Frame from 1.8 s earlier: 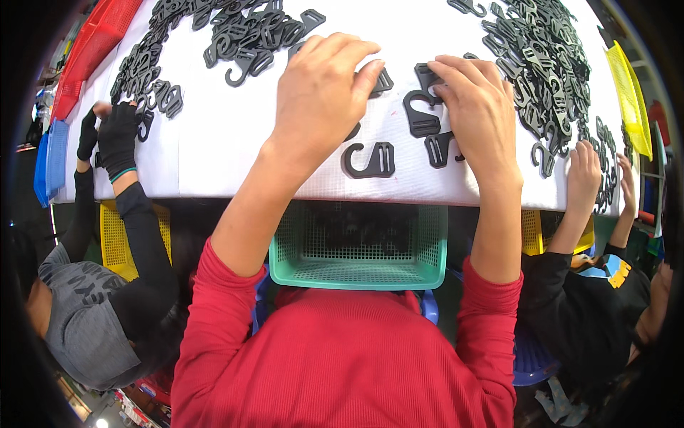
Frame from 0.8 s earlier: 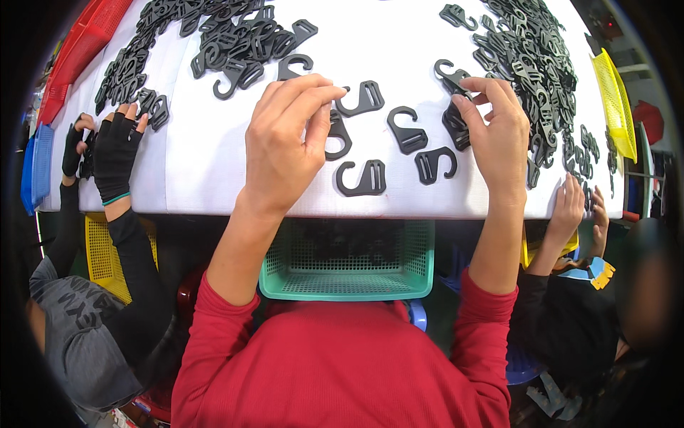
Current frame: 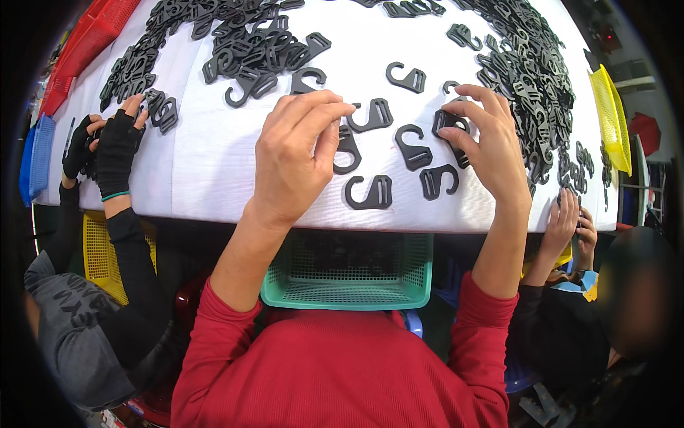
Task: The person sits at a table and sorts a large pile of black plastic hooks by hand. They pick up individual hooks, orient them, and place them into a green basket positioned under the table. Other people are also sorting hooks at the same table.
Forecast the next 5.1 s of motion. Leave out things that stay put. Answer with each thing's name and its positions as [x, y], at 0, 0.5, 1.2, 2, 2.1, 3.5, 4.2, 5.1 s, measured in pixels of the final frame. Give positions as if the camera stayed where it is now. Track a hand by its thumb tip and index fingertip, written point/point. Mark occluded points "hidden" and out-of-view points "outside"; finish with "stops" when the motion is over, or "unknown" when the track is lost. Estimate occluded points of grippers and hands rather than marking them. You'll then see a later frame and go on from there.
black plastic hook: [449, 123] [431, 106] stops
black plastic hook: [462, 153] [462, 153] [462, 153] [462, 153] [462, 153] [374, 112] [370, 151] [452, 176]
right hand: [447, 127]/[453, 107] [456, 104]/[462, 90] [475, 96]/[472, 82] [459, 87]/[445, 66] [464, 98]/[457, 77] [388, 121]/[391, 100] [373, 151]/[385, 130] [464, 162]/[466, 150]

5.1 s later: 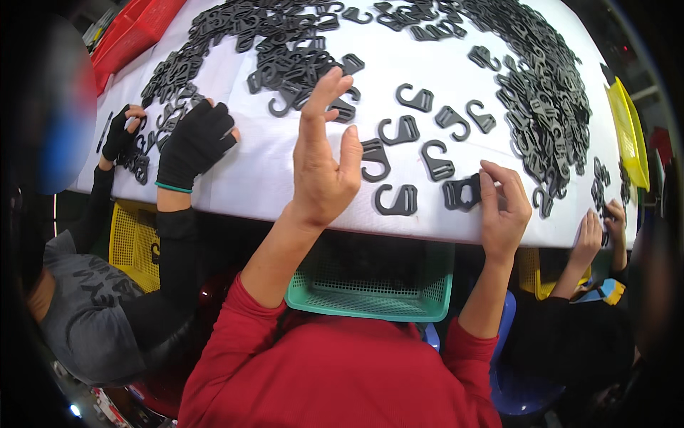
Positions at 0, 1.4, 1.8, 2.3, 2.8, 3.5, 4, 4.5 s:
black plastic hook: [452, 121] [438, 121] hidden hidden hidden hidden hidden hidden
left hand: [348, 129]/[331, 70] [350, 128]/[369, 91] [333, 121]/[351, 86] [361, 176]/[377, 147] [328, 223]/[356, 211] [326, 138]/[339, 130] [333, 125]/[340, 112] [335, 122]/[343, 113]
right hand: [484, 175]/[486, 164] [419, 170]/[440, 121] [380, 185]/[386, 125] [370, 264]/[361, 216] [449, 243]/[464, 221] [428, 145]/[462, 109] [432, 257]/[457, 250] [428, 280]/[454, 267]

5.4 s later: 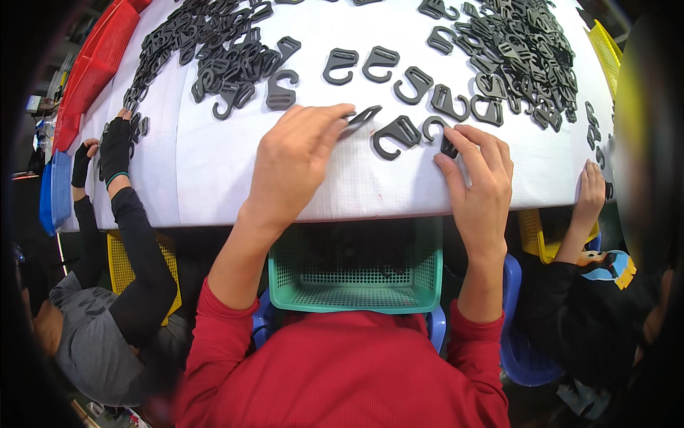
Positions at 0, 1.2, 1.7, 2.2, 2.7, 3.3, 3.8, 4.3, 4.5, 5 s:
black plastic hook: [358, 119] [331, 150] stops
black plastic hook: [441, 137] [441, 157] stops
black plastic hook: [413, 85] [413, 85] [414, 86] [370, 248] [377, 287] [379, 287] [379, 268] [423, 147] [412, 112] [398, 148]
black plastic hook: [341, 65] [341, 65] [341, 65] [341, 65] [341, 65] [341, 65] [341, 65] [341, 65] [341, 65] [354, 74]
black plastic hook: [450, 103] [460, 111] [459, 114] [459, 116] [459, 116] [459, 116] [459, 116] hidden hidden hidden
left hand: [340, 125]/[348, 104] [350, 86]/[338, 58] [367, 106]/[364, 68] [354, 243]/[370, 218] [367, 279]/[381, 264] [364, 280]/[377, 272] [375, 280]/[373, 267] [337, 143]/[351, 142] [337, 99]/[332, 72] [353, 96]/[343, 70]
right hand: [437, 161]/[450, 130] [462, 100]/[460, 85] [420, 96]/[430, 78] [382, 251]/[379, 209] [380, 264]/[378, 252] [420, 253]/[379, 259] [390, 278]/[387, 246] [443, 139]/[425, 114] [436, 86]/[428, 75] [393, 74]/[398, 54]

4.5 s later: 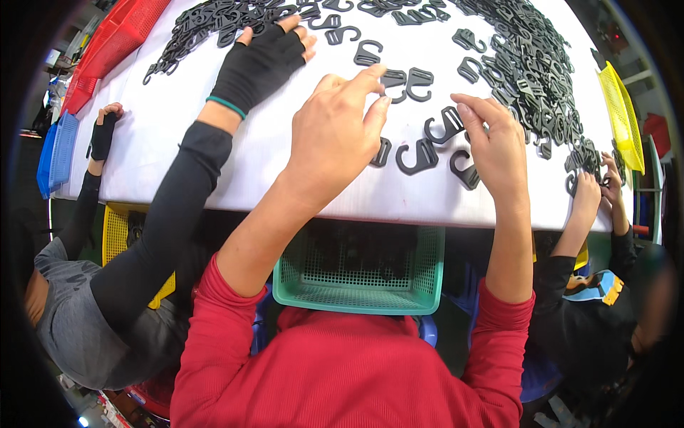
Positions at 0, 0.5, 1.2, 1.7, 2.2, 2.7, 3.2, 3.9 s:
black plastic hook: [378, 152] [378, 152] [378, 152] [378, 152] [352, 172] hidden hidden hidden
black plastic hook: [445, 125] [428, 155] [428, 155] [428, 155] hidden hidden hidden hidden
black plastic hook: [419, 83] [421, 88] [438, 97] [438, 97] hidden hidden hidden hidden
black plastic hook: [393, 83] [393, 84] [386, 100] [386, 100] hidden hidden hidden hidden
bunch of black plastic hooks: hidden hidden hidden hidden hidden outside [398, 1] [381, 41]
left hand: [384, 102]/[381, 77] [390, 104]/[383, 79] [328, 71]/[338, 55] [305, 118]/[304, 68] [311, 118]/[313, 76] [347, 138]/[366, 117] [353, 145]/[372, 130] [350, 130]/[369, 119]
right hand: [466, 105]/[459, 96] [426, 90]/[432, 73] [484, 163]/[467, 135] [434, 155]/[449, 115] [372, 214]/[369, 158] [423, 116]/[417, 89] outside [380, 39]/[376, 26]

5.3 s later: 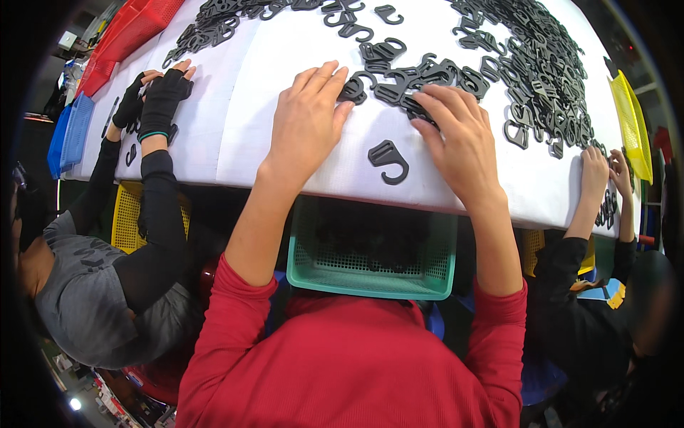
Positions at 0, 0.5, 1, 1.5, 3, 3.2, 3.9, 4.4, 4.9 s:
bunch of black plastic hooks: [425, 80] [429, 71] [425, 82] [424, 75] [444, 86] [444, 86] [444, 86] [444, 86] [440, 76]
black plastic hook: [356, 88] [337, 119] [337, 123] [333, 129] hidden hidden hidden hidden hidden
black plastic hook: hidden hidden hidden hidden [464, 123] [460, 123] [473, 163] stops
black plastic hook: hidden hidden hidden hidden hidden hidden [462, 124] [449, 132] [446, 125]
left hand: [346, 102]/[344, 75] [329, 108]/[334, 88] [326, 109]/[332, 87] [325, 127]/[333, 90] [399, 202]/[416, 164] [406, 262]/[423, 237] [429, 136]/[433, 117] [404, 104]/[407, 76] [393, 131]/[395, 85]
right hand: [419, 123]/[422, 99] [409, 87]/[400, 79] [418, 109]/[419, 93] [412, 94]/[402, 87] [439, 188]/[432, 172] [453, 137]/[452, 123] [485, 141]/[486, 131] [465, 122]/[466, 113] [443, 82]/[446, 62]

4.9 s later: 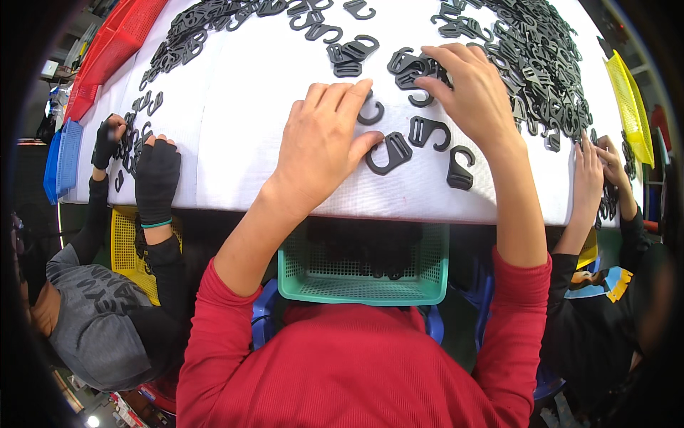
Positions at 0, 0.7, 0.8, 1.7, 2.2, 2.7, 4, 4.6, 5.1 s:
black plastic hook: [369, 107] [338, 121] [333, 116] stops
black plastic hook: hidden [389, 113] [389, 113] [405, 101] [412, 100] [436, 91] [395, 118] stops
black plastic hook: hidden hidden hidden hidden hidden hidden hidden [426, 38] [374, 40]
left hand: [373, 137]/[371, 87] [343, 111]/[337, 92] [333, 101]/[327, 84] [398, 69]/[400, 56] [404, 101]/[403, 81] [423, 77]/[419, 80] [353, 57]/[345, 32] [365, 81]/[358, 35] [348, 61]/[348, 37]
right hand: [426, 77]/[428, 54] [417, 108]/[419, 89] [417, 105]/[417, 91] [421, 101]/[431, 93] [421, 110]/[431, 94] [433, 77]/[434, 78] [443, 69]/[443, 66] [428, 27]/[426, 27] [385, 43]/[382, 34]

